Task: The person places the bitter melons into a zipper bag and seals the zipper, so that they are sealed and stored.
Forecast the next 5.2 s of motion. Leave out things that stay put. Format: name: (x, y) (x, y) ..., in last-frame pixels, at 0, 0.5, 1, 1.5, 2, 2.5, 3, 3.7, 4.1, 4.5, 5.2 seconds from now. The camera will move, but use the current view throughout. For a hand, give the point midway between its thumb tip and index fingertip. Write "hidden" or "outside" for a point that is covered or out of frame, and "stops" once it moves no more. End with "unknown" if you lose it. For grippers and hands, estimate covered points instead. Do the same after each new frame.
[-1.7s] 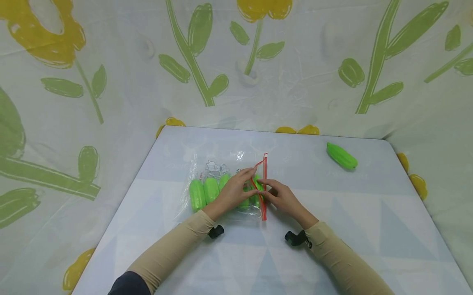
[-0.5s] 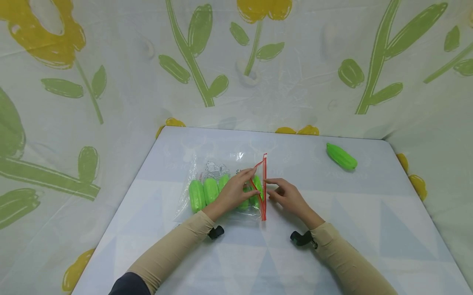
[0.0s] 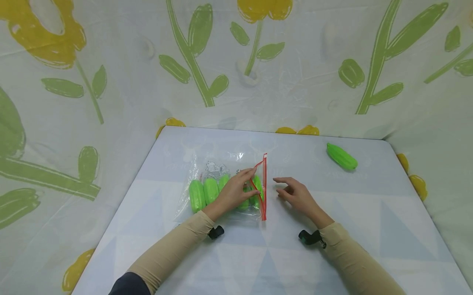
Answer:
right hand: (274, 186) (288, 182) (301, 177) (315, 172) (325, 168) (338, 164) (345, 162) (349, 160) (345, 160) (343, 161) (341, 164)

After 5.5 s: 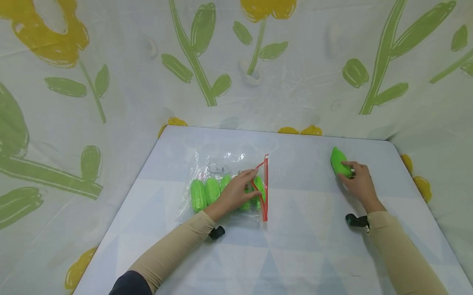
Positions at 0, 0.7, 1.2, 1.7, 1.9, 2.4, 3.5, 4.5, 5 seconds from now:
green bitter melon: (341, 164) (333, 170) (329, 175) (324, 180) (322, 181) (318, 184) (317, 185) (316, 185) (312, 184)
right hand: (341, 168) (334, 177) (330, 183) (326, 188) (324, 189) (320, 193) (318, 193) stops

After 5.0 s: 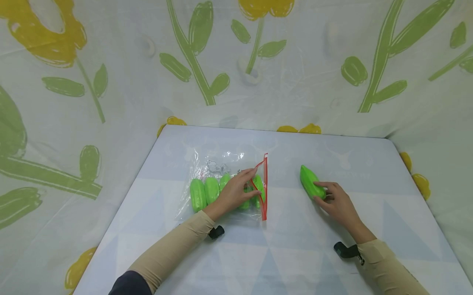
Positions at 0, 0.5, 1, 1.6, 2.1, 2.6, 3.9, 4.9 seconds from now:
green bitter melon: (311, 183) (305, 183) (299, 183) (292, 183) (286, 186) (282, 189) (275, 198) (278, 189)
right hand: (315, 192) (310, 191) (304, 192) (299, 193) (293, 195) (288, 197) (282, 206) (283, 197)

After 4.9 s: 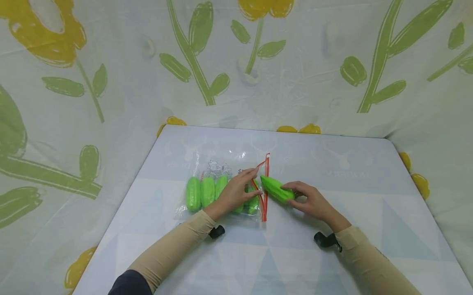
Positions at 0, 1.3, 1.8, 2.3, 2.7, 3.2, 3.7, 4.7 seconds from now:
green bitter melon: (277, 189) (272, 182) (269, 179) (266, 178) (264, 177) (263, 180) (263, 180) (258, 176)
right hand: (283, 197) (278, 187) (276, 184) (274, 182) (273, 181) (272, 185) (272, 185) (267, 181)

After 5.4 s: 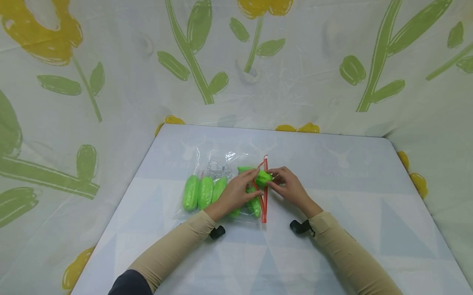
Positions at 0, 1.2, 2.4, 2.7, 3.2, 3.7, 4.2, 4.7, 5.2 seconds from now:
green bitter melon: (255, 175) (253, 175) (244, 173) stops
right hand: (265, 179) (268, 178) (264, 179) (263, 178) (263, 178) (264, 178) (268, 176) (270, 173) (272, 168)

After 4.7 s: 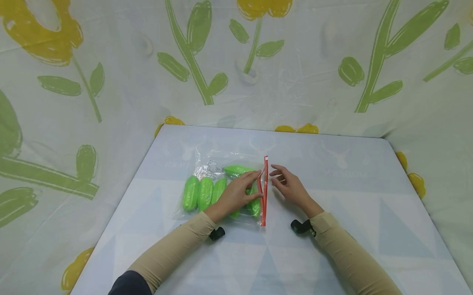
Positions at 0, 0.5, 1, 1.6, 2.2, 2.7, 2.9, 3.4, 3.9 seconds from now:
clear zipper bag with red seal: (223, 188) (224, 189) (223, 189) (224, 189) (228, 190) (236, 191) (241, 191) (253, 193) (256, 194)
green bitter melon: (241, 172) (241, 172) (241, 172) (241, 172) (245, 172) (253, 172) (257, 173) (266, 175) (269, 176)
left hand: (261, 183) (260, 181) (258, 178) (257, 178) (253, 181) (252, 186) (256, 189) (263, 196) (266, 193)
right hand: (270, 173) (271, 169) (268, 162) (264, 161) (268, 163) (275, 163) (279, 163) (286, 163) (289, 164)

